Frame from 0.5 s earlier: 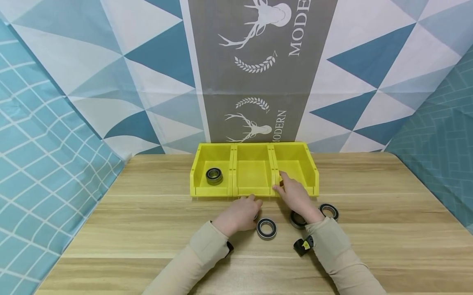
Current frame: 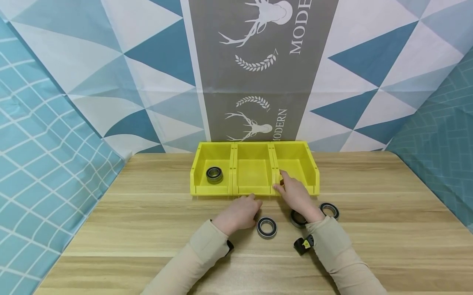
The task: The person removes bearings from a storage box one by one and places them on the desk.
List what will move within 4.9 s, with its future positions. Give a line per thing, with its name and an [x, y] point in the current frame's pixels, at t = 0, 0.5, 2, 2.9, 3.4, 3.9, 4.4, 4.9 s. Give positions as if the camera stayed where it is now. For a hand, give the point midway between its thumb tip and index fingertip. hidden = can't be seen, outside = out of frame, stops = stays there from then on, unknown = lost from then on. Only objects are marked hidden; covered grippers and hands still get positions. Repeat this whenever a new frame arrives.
black and silver ball bearing: [214, 173] [214, 173] hidden [217, 171] [217, 170] [215, 170] [217, 177] [225, 193]
left hand: [252, 218] [252, 218] [218, 171] [216, 174] [217, 173] [217, 172] [216, 179] [225, 197]

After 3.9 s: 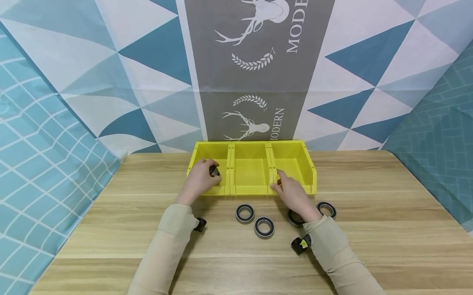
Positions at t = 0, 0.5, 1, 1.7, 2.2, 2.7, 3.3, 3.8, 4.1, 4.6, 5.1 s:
black and silver ball bearing: [212, 170] [214, 177] [222, 193] [224, 210] [225, 215] [225, 216] stops
left hand: [214, 172] [213, 179] [222, 198] [224, 215] [226, 222] [226, 225] [219, 188] [220, 175] [219, 179] stops

